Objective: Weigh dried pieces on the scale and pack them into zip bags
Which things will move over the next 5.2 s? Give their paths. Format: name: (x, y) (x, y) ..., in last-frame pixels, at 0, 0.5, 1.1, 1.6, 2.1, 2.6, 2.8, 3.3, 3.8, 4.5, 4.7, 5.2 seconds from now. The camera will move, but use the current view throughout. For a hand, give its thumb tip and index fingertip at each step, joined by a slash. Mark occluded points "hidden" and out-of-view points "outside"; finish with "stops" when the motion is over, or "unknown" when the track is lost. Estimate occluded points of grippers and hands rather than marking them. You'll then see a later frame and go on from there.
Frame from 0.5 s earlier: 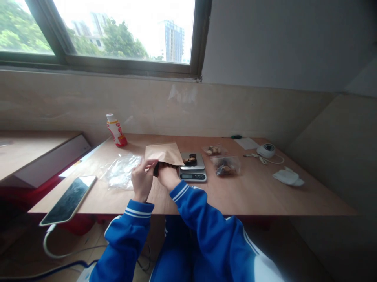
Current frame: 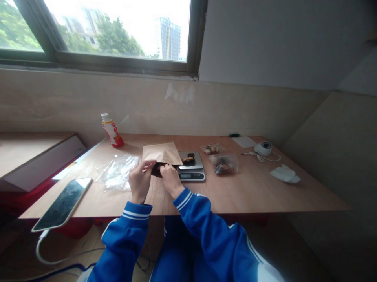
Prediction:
thin dark dried piece: hidden hidden hidden hidden hidden (175, 169) (197, 163) stops
left hand: (152, 163)/(155, 162) (150, 161)/(151, 160) (152, 163)/(154, 162) (152, 168)/(154, 166) (152, 168)/(155, 166) (151, 165)/(153, 164) (151, 166)/(152, 164) (150, 167)/(152, 165) (151, 167)/(153, 166) (154, 174)/(156, 172) (154, 173)/(156, 171) (153, 171)/(155, 169)
right hand: (163, 171)/(159, 171) (194, 157)/(193, 155) (199, 156)/(195, 154) unknown

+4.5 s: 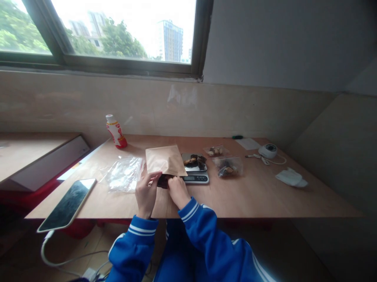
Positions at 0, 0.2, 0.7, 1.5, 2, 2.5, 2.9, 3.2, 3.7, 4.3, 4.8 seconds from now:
long orange-brown dried piece: hidden hidden (171, 176) (172, 179) (172, 181) (190, 160) (189, 161) (189, 161) (189, 161) (189, 161) hidden
empty clear zip bag: (123, 172) (123, 172) (123, 172) (123, 172) (123, 172) (123, 172) (123, 172) (123, 172) (126, 170) (167, 164) (188, 166)
left hand: (158, 176)/(160, 174) (159, 175)/(160, 173) (157, 173)/(159, 171) (160, 173)/(161, 171) (159, 172)/(161, 169) (153, 173)/(155, 171) (152, 171)/(154, 171) (144, 175)/(148, 168) (134, 176)/(134, 176) (167, 182)/(168, 173) (181, 175)/(183, 172)
right hand: (171, 182)/(168, 183) (171, 181)/(166, 181) (179, 179)/(173, 179) (174, 182)/(170, 181) (179, 183)/(173, 179) (195, 155)/(193, 153) (196, 153)/(191, 153) (215, 166)/(210, 166) (220, 192)/(214, 192) (179, 183)/(176, 175) (188, 173)/(184, 178)

